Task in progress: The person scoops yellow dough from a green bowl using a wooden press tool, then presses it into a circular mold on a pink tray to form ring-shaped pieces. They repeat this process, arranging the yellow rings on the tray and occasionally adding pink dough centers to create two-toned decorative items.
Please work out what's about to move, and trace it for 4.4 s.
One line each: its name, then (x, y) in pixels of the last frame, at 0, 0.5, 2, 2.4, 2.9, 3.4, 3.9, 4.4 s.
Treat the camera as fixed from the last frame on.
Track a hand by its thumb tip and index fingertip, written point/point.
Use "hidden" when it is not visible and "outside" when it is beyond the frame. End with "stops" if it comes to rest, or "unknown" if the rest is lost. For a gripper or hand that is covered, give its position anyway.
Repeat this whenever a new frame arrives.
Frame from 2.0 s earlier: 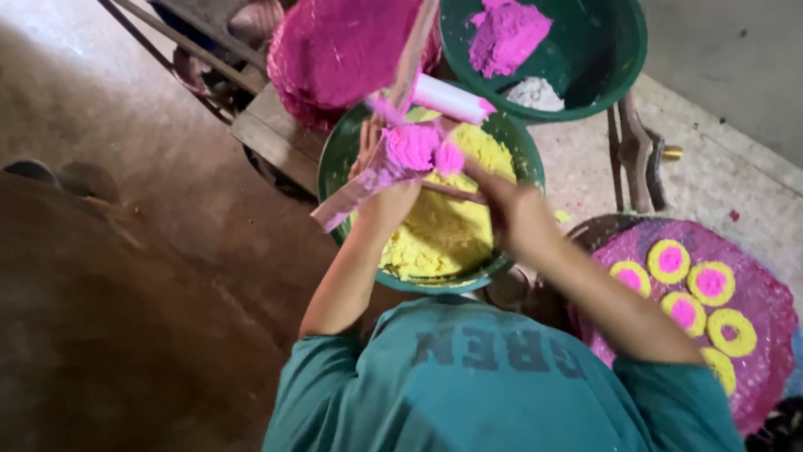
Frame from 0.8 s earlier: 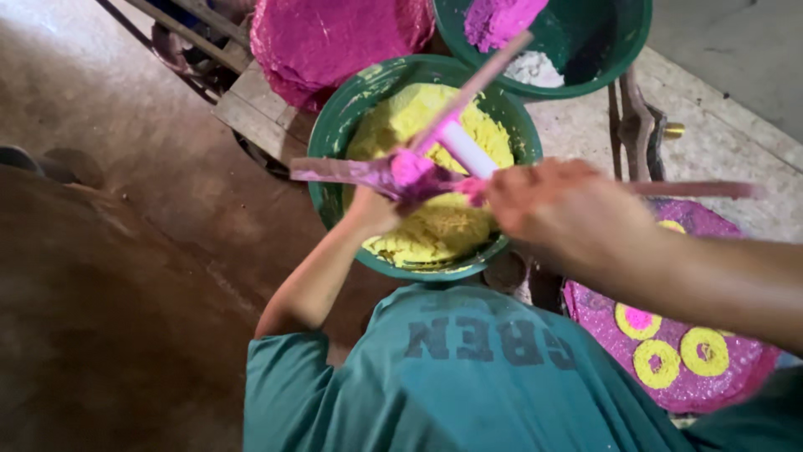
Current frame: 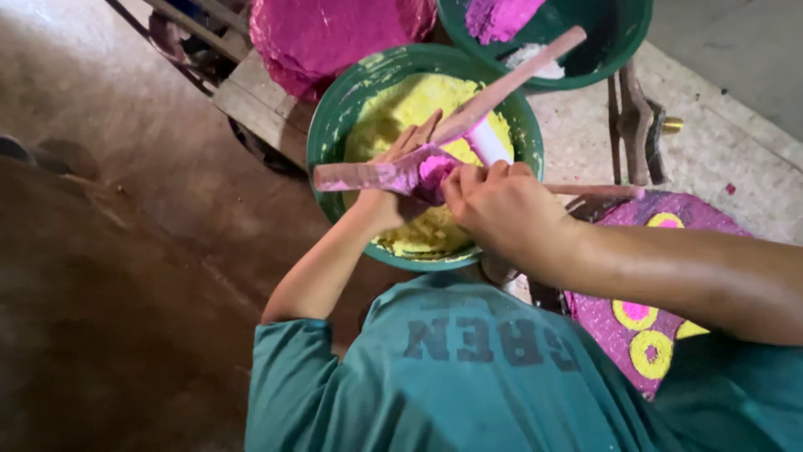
wooden press with pink dough: (427, 163) (392, 111) (542, 297) (618, 351) outside (732, 390) (699, 384) (676, 376)
long wooden spoon with pink dough: (546, 190) (467, 190) (449, 32) (449, 32) hidden hidden hidden hidden
pink mesh sheet with eight dough rings: (652, 295) (652, 295) (652, 295) (652, 295) (687, 347) (663, 341) stops
woven tray with pink mesh sheets: (646, 301) (646, 301) (646, 301) (646, 301) (679, 348) (657, 349) stops
left hand: (435, 193)/(451, 158) (403, 118)/(376, 79) (541, 320)/(578, 282) (621, 393)/(674, 354) (590, 365)/(587, 324) (680, 292)/(697, 290) (684, 324)/(715, 325) (656, 301)/(674, 311)
right hand: (486, 199)/(477, 175) (464, 197)/(454, 160) (645, 391)/(696, 364) outside/(712, 373) outside outside/(755, 447) (788, 448)/(721, 431) (744, 438)/(701, 444)

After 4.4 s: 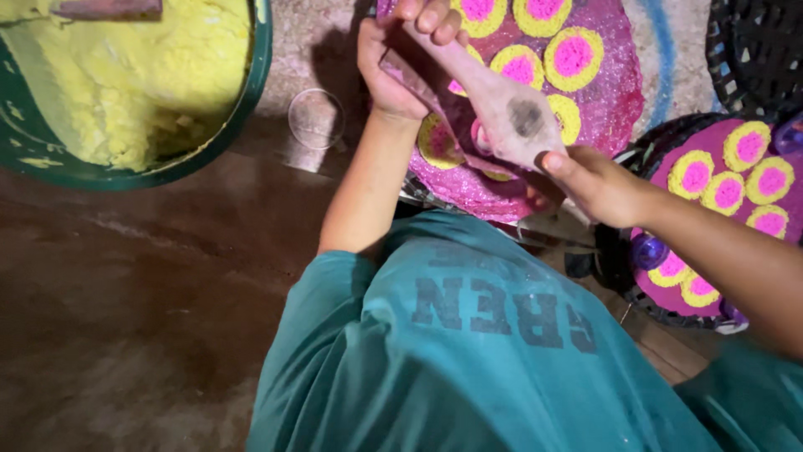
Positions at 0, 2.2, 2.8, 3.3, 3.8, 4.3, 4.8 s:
wooden press with pink dough: (502, 119) (656, 24) outside outside stops
pink mesh sheet with eight dough rings: (514, 85) (477, 68) (466, 31) (441, 33) outside outside outside
woven tray with pink mesh sheets: (508, 98) (464, 79) (457, 42) (422, 34) stops
left hand: (381, 16)/(406, 18) outside (360, 30)/outside (343, 31)/outside outside outside outside
right hand: (549, 156)/(530, 183) (708, 81)/(639, 100) outside (569, 23)/(594, 3) outside outside outside

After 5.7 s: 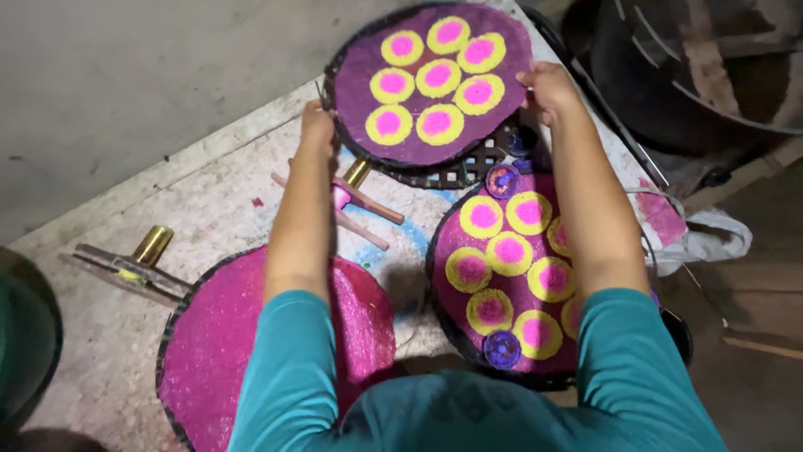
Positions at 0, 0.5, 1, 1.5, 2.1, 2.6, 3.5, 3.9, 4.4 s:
pink mesh sheet with eight dough rings: (434, 83) (448, 189) (537, 273) (532, 298) (533, 297) (528, 305) (539, 302) stops
black woven tray: (429, 88) (451, 209) (542, 300) (535, 310) (535, 306) (530, 312) (537, 305) stops
small purple cup: (518, 138) (518, 138) (518, 138) (518, 138) (518, 138) (518, 138) (514, 181) (475, 254) (471, 255)
small clear brownish cup: hidden hidden hidden hidden hidden hidden hidden (476, 237) (495, 362)
small dark blue cup: (519, 136) (519, 136) (519, 136) (519, 136) (519, 136) (519, 136) (514, 178) (478, 248) (503, 379)
left hand: (335, 103)/(336, 89) (330, 215)/(330, 198) (414, 285)/(414, 264) (434, 307)/(434, 290) (424, 300)/(421, 279) (464, 241)/(465, 218) (312, 362)/(302, 339) (352, 363)/(346, 337) (400, 376)/(400, 350)
right hand: (518, 73)/(515, 74) (564, 198)/(560, 188) (660, 328)/(650, 307) (629, 352)/(632, 339) (627, 360)/(633, 343) (585, 232)/(587, 226) (504, 198)/(511, 180) (471, 282)/(468, 240) (514, 412)/(492, 370)

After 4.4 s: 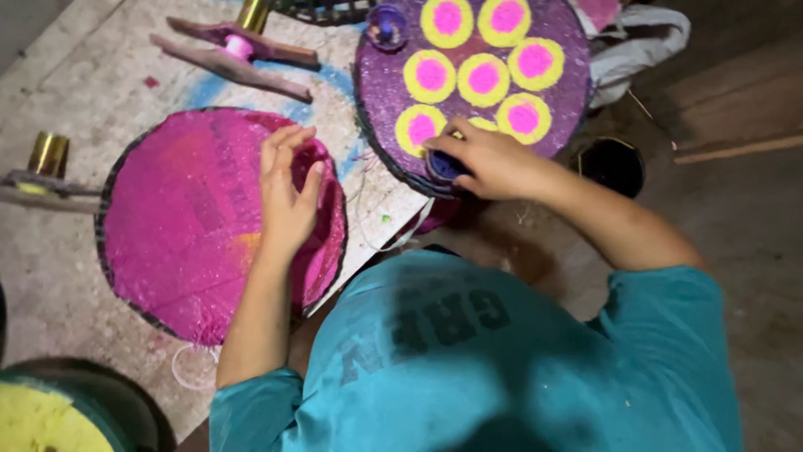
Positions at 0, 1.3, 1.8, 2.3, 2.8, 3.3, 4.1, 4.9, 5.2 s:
wooden press with pink dough: (238, 48) (238, 48) (238, 48) (238, 48) (238, 48) (246, 33) (135, 150) stops
woven tray with pink mesh sheets: (221, 226) (221, 226) (221, 226) (221, 226) (221, 226) (221, 226) (180, 268) (223, 234) (220, 228)
small dark blue cup: (444, 161) (558, 88) stops
left hand: (318, 164)/(309, 132) outside outside outside (187, 217)/(161, 203) (207, 349)/(168, 357) (191, 379)/(179, 363) (166, 408)/(145, 399) (177, 428)/(167, 427)
right hand: (457, 185)/(426, 144) (577, 129)/(577, 124) (565, 117)/(564, 110) (568, 116)/(569, 109) (537, 97)/(547, 80) (278, 66)/(258, 9) (231, 378)/(208, 366) (213, 332)/(165, 290) (60, 254)/(12, 223)

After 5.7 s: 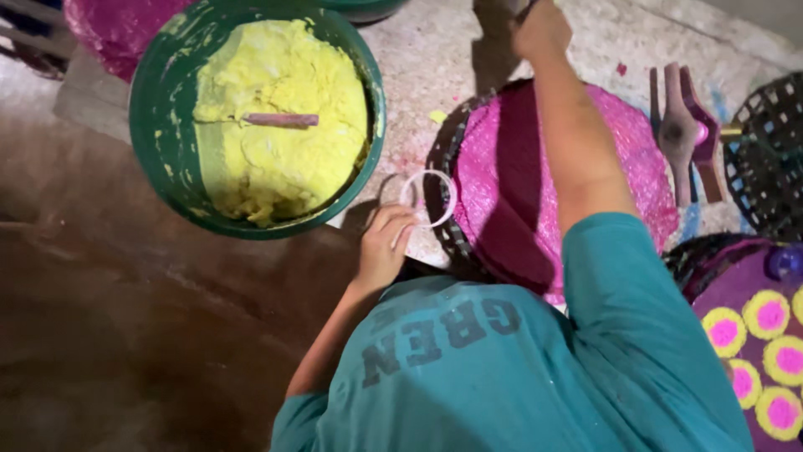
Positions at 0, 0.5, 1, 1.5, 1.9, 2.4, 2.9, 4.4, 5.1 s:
wooden press with yellow dough: (517, 10) (614, 100) (541, 370) (282, 250) (34, 178) (32, 174) (35, 173) (103, 134) (98, 137)
wooden-handled spoon with yellow dough: (277, 119) (277, 119) (277, 119) (277, 119) (196, 126) (218, 127) (190, 98) (146, 118) (146, 128)
white plastic ring mold: (428, 198) (462, 172) stops
left hand: (412, 228)/(414, 222) (489, 193)/(506, 141) (532, 364)/(544, 344) (303, 322)/(340, 302) (124, 192)/(115, 183) (115, 180)/(66, 168) (115, 177)/(66, 167) (148, 158)/(103, 110) (153, 150)/(109, 105)
right hand: (507, 25)/(536, 10) (610, 169)/(607, 153) (621, 395)/(631, 349) (410, 178)/(395, 177) (196, 134)/(182, 108) (206, 145)/(214, 137) (167, 107)/(180, 106) (113, 142)/(104, 129) (106, 143)/(94, 131)

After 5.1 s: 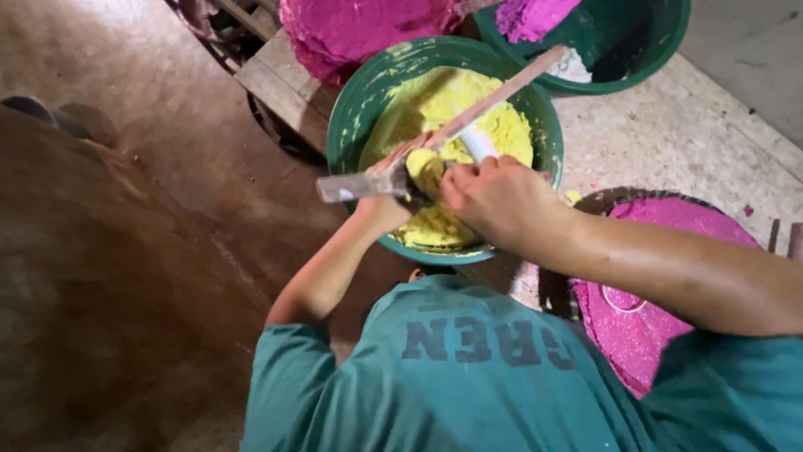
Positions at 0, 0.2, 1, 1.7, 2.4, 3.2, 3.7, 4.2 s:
wooden press with yellow dough: (424, 163) (384, 129) (378, 74) (699, 357) outside (761, 408) (742, 391) (717, 374)
wooden-handled spoon with yellow dough: (458, 169) (504, 167) (469, 190) (564, 289) stops
left hand: (433, 182)/(428, 133) (411, 159)/(389, 116) (399, 101)/(359, 50) (642, 367)/(660, 329) outside (670, 304)/(706, 317) (648, 282)/(675, 302) unknown
right hand: (477, 190)/(467, 173) (527, 188)/(508, 165) (476, 202)/(470, 178) outside outside outside/(760, 435) (801, 430)/(771, 450) (776, 421)/(739, 436)

